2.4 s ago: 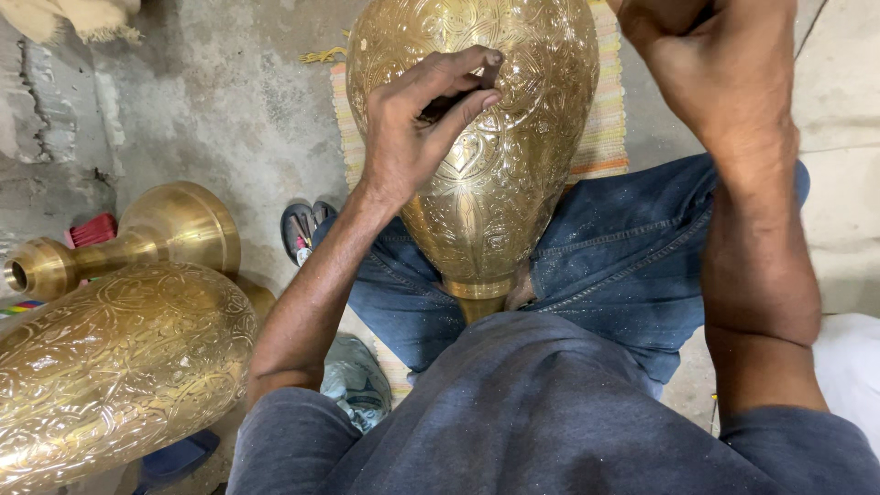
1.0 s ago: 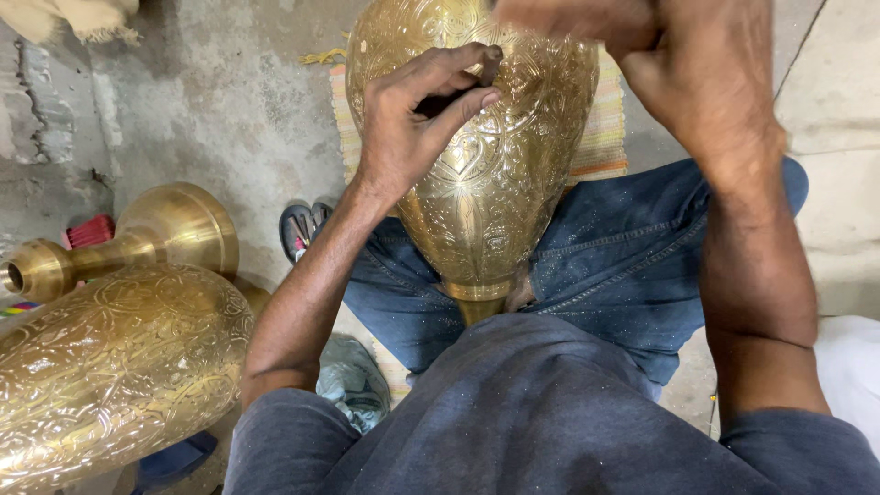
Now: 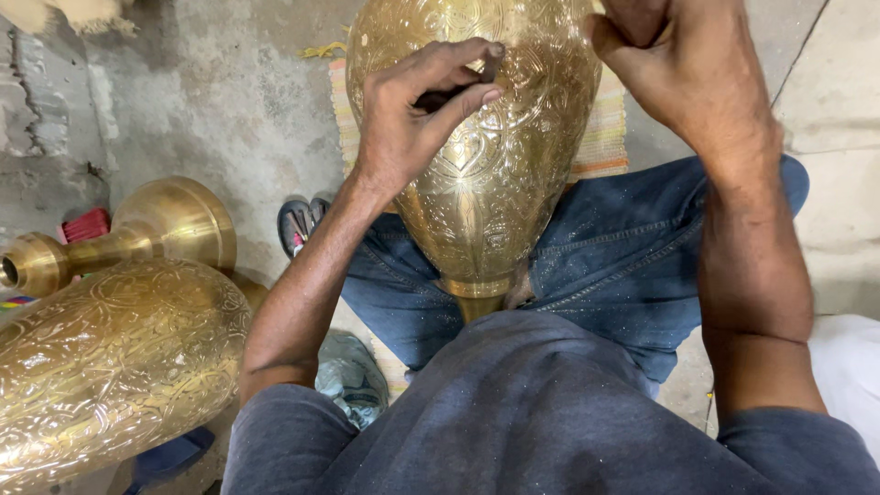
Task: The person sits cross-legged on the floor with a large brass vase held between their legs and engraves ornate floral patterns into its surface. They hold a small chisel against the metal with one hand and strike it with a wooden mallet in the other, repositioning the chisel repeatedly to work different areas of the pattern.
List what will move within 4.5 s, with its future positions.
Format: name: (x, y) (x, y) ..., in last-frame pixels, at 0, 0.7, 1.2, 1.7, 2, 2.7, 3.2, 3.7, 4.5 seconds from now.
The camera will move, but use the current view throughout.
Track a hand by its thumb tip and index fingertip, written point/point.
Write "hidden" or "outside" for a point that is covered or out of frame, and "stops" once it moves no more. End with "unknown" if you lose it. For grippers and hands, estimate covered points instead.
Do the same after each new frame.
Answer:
wooden mallet: (638, 19) (639, 19) (638, 22) (579, 31) (577, 28) (650, 19) (647, 21) (652, 19) (575, 39)
right hand: (620, 40)/(629, 15) (639, 46)/(641, 23) (636, 40)/(644, 23) (612, 46)/(642, 36) (622, 35)/(632, 17) (634, 40)/(637, 28) (624, 36)/(624, 30) (625, 40)/(635, 34) (613, 48)/(628, 14)

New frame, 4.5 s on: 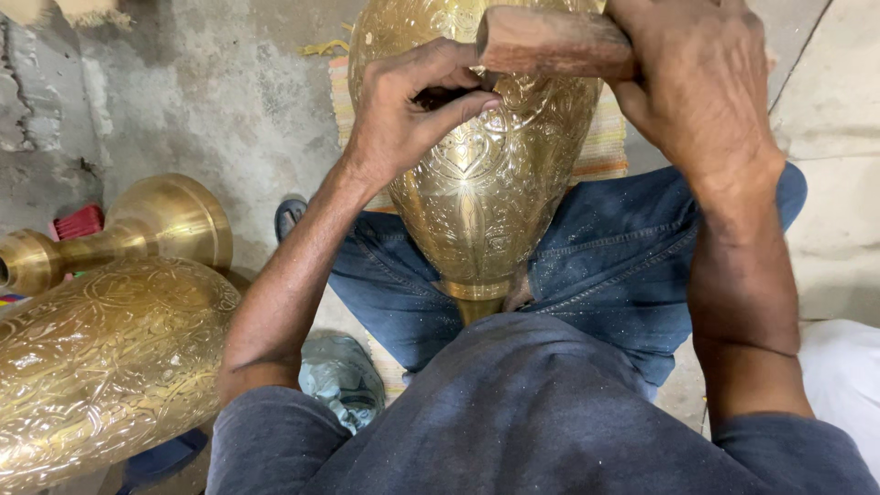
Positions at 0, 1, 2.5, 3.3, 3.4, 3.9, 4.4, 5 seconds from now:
small metal chisel: (490, 81) (491, 68) (494, 72) (502, 72) (506, 67) (507, 70) stops
wooden mallet: (577, 44) (597, 25) (587, 45) (592, 43) (662, 27) (660, 35) (595, 60) (653, 46)
left hand: (490, 104)/(486, 54) (493, 98)/(490, 52) (492, 98)/(493, 48) (497, 99)/(501, 50) (497, 99)/(502, 49) (498, 98)/(506, 51) (499, 101)/(508, 50) (501, 99)/(512, 47)
right hand: (615, 53)/(631, 20) (662, 15)/(669, 23) (625, 59)/(642, 44) (628, 63)/(638, 36) (620, 65)/(637, 35) (632, 67)/(643, 40) (635, 67)/(639, 48) (637, 68)/(649, 49)

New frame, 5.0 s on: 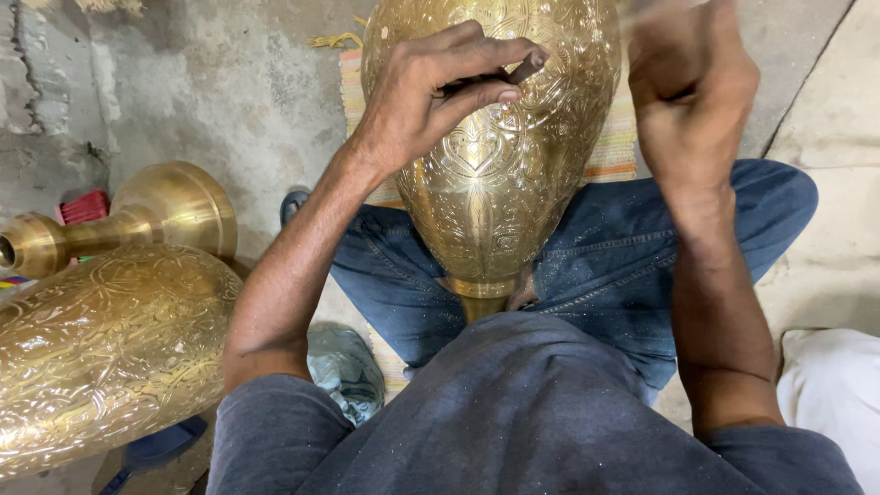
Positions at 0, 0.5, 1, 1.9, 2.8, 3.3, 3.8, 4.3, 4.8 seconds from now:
small metal chisel: (525, 69) (527, 69) (492, 27) (507, 48) stops
wooden mallet: (668, 48) (697, 44) (639, 28) (636, 15) (602, 35) (638, 27) (598, 34) (662, 26) (691, 21)
left hand: (512, 96)/(526, 44) (512, 98)/(528, 46) (496, 64)/(496, 11) (501, 85)/(503, 30) (501, 84)/(503, 30) (501, 74)/(504, 22) stops
right hand: (651, 70)/(663, 51) (651, 67)/(664, 62) (652, 67)/(665, 41) (639, 35)/(670, 47) (643, 61)/(658, 38) (640, 58)/(650, 30) (641, 64)/(652, 39) (640, 48)/(659, 18) (669, 48)/(667, 26)

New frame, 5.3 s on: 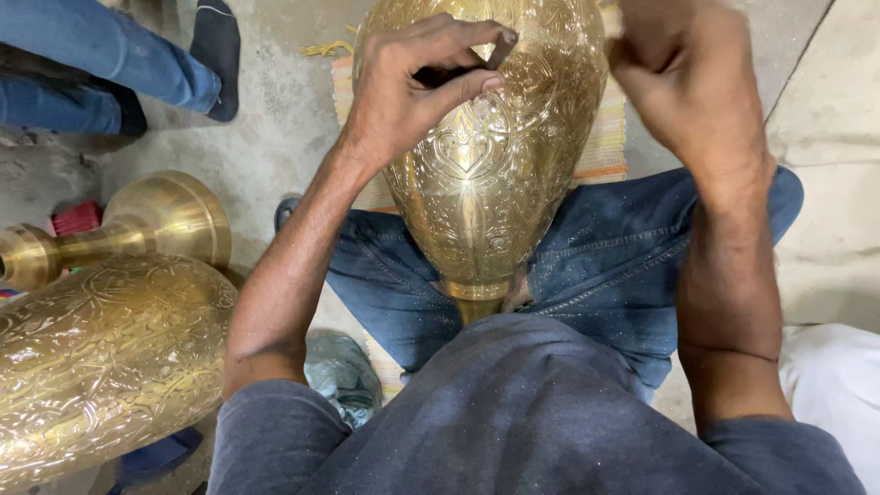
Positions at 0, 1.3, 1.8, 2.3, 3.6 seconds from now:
small metal chisel: (500, 51) (351, 45) (376, 101) (403, 102) (365, 92)
wooden mallet: (649, 30) (596, 60) (653, 65) (558, 105) (633, 42)
left hand: (493, 83)/(498, 34) (369, 55)/(341, 18) (385, 105)/(355, 83) (413, 107)/(385, 79) (366, 90)/(351, 66)
right hand: (633, 57)/(635, 35) (621, 92)/(637, 71) (615, 99)/(648, 85) (520, 156)/(602, 44) (593, 17)/(598, 39)

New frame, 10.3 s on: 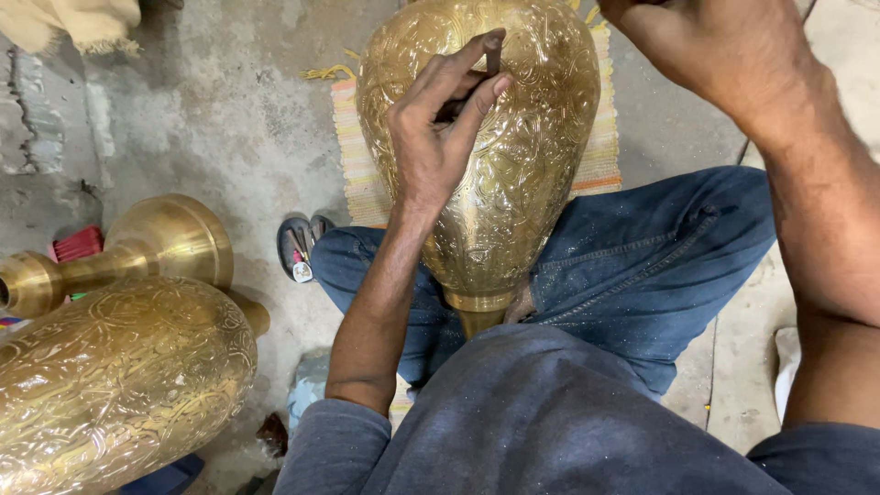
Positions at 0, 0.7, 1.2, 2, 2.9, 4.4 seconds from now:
wooden mallet: (626, 4) (614, 4) (619, 12) (652, 14) (574, 33) (600, 30)
left hand: (500, 86)/(484, 45) (503, 88)/(487, 51) (504, 89)/(487, 57) (505, 92)/(491, 49) (507, 94)/(496, 61) (506, 97)/(499, 46)
right hand: (630, 14)/(649, 10) (635, 23)/(662, 21) (620, 25)/(659, 24) (624, 34)/(652, 38) (640, 36)/(644, 30) (661, 13)/(672, 36)

